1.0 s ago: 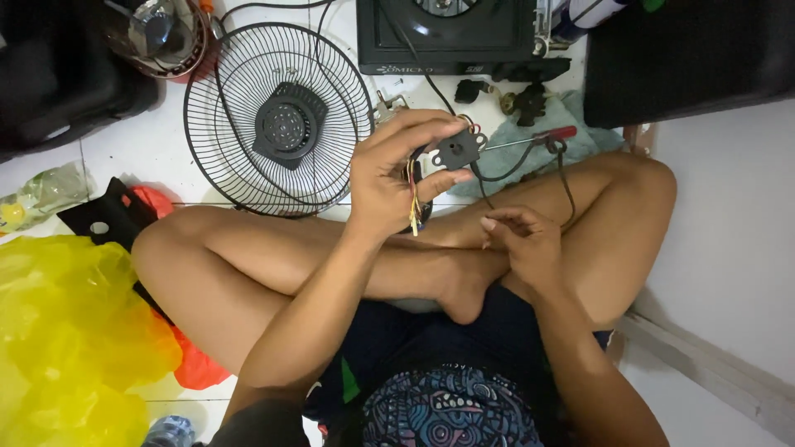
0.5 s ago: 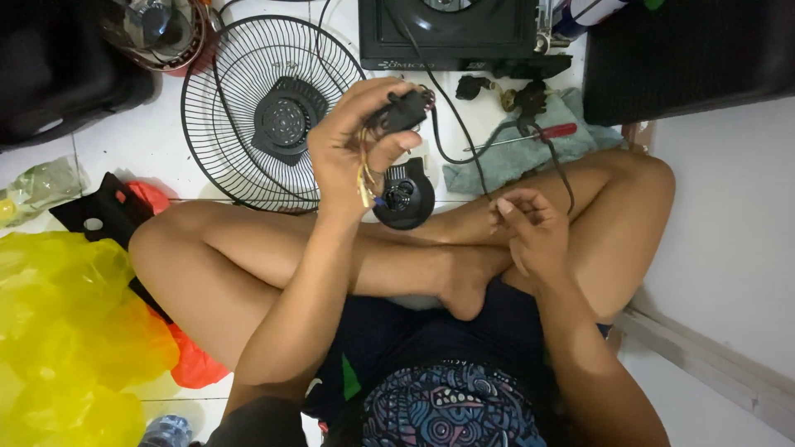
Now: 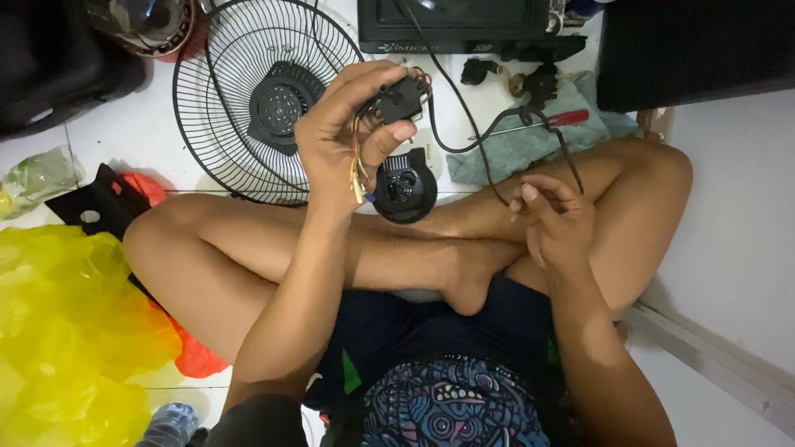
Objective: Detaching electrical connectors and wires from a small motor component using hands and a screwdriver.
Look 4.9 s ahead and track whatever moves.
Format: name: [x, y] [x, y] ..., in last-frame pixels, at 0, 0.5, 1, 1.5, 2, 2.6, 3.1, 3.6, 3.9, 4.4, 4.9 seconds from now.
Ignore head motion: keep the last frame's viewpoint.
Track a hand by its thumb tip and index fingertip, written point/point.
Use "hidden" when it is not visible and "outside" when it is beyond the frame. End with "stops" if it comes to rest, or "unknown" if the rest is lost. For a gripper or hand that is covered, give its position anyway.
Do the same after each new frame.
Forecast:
small black switch with attached wires and cord: [399, 99] [380, 76] [375, 54] [384, 56] [410, 73] [446, 106] [463, 127] [446, 109] [449, 111] [447, 108] [453, 112]
left hand: [421, 128]/[399, 72] [395, 99]/[379, 56] [388, 78]/[370, 31] [406, 84]/[381, 33] [430, 102]/[404, 44] [457, 137]/[446, 83] [465, 147]/[460, 106] [455, 133]/[449, 87] [459, 135]/[451, 89] [458, 130]/[447, 86] [462, 135]/[453, 90]
right hand: [530, 192]/[528, 180] [531, 186]/[531, 182] [494, 195]/[495, 188] [452, 128]/[448, 105] [433, 119]/[436, 107] [512, 166]/[520, 157] [487, 115]/[498, 117] [532, 112]/[522, 128] [397, 189]/[396, 184] [414, 207]/[402, 207] [452, 216]/[442, 215]

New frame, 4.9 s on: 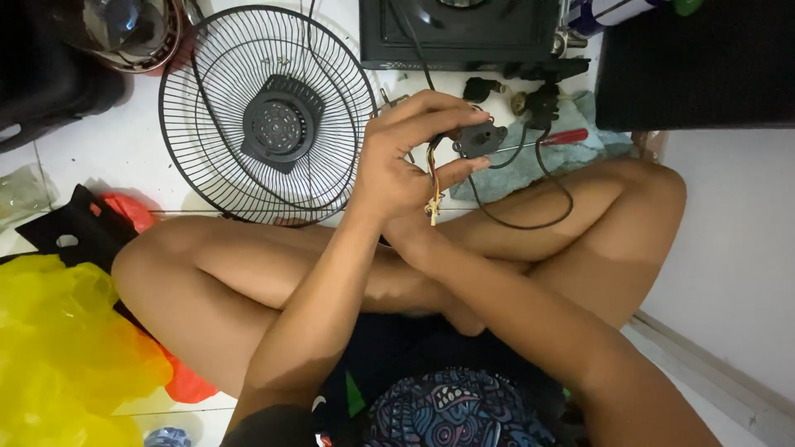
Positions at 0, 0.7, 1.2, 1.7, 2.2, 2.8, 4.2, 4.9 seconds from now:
small black switch with attached wires and cord: [479, 139] [480, 138] [482, 136] [484, 136] [481, 137] [481, 139] [502, 162] [503, 174]
left hand: [486, 161]/[482, 119] [487, 156]/[483, 116] [492, 156]/[486, 115] [493, 155]/[488, 117] [489, 156]/[486, 117] [489, 157]/[487, 120] [505, 174]/[503, 149] [507, 195]/[499, 167]
right hand: [445, 225]/[435, 224] [442, 239]/[434, 237] [440, 242]/[433, 239] [411, 234]/[404, 230] [392, 235]/[386, 229] [434, 210]/[437, 200] [485, 179]/[503, 168] [499, 171]/[502, 171]

